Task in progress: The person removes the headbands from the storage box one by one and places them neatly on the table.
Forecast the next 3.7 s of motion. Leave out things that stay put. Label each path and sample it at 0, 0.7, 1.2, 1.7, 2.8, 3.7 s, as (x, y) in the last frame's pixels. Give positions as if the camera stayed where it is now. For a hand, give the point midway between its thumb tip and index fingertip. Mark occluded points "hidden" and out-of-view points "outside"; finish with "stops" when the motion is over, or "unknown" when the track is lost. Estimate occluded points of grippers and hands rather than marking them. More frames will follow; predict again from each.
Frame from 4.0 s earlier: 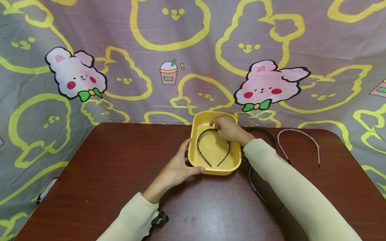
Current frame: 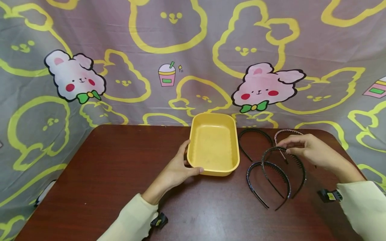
black toothed headband: (283, 169) (309, 180) (314, 184) (316, 186) stops
right hand: (283, 148) (306, 158) (311, 162) (312, 163) stops

